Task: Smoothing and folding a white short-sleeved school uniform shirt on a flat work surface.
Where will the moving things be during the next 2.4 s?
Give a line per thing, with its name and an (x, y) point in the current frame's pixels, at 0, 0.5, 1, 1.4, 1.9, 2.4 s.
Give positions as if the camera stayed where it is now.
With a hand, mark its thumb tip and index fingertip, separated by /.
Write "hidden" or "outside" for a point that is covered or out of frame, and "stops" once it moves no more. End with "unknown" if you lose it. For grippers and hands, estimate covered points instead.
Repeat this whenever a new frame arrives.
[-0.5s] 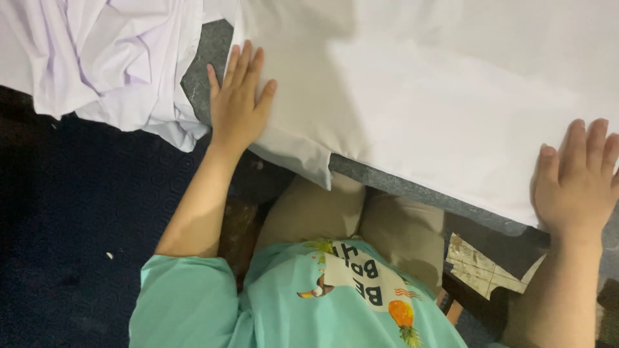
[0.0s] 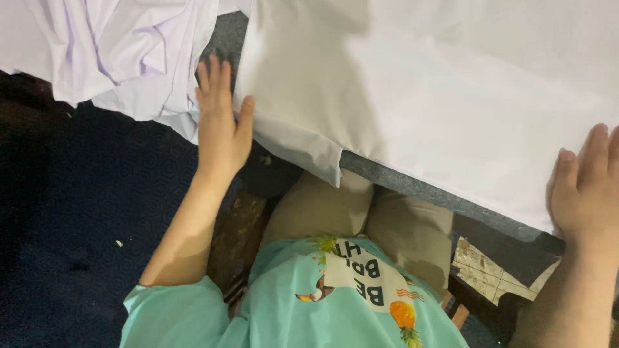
white short-sleeved uniform shirt: (450, 58) (463, 58) (455, 68) (443, 80) (439, 82) (424, 93)
left hand: (249, 97)/(225, 61) (277, 104)/(274, 69) (434, 64)/(442, 28) (462, 2)/outside outside outside
right hand: (569, 154)/(605, 126) (574, 157)/(606, 130) (441, 94)/(456, 57) outside outside outside

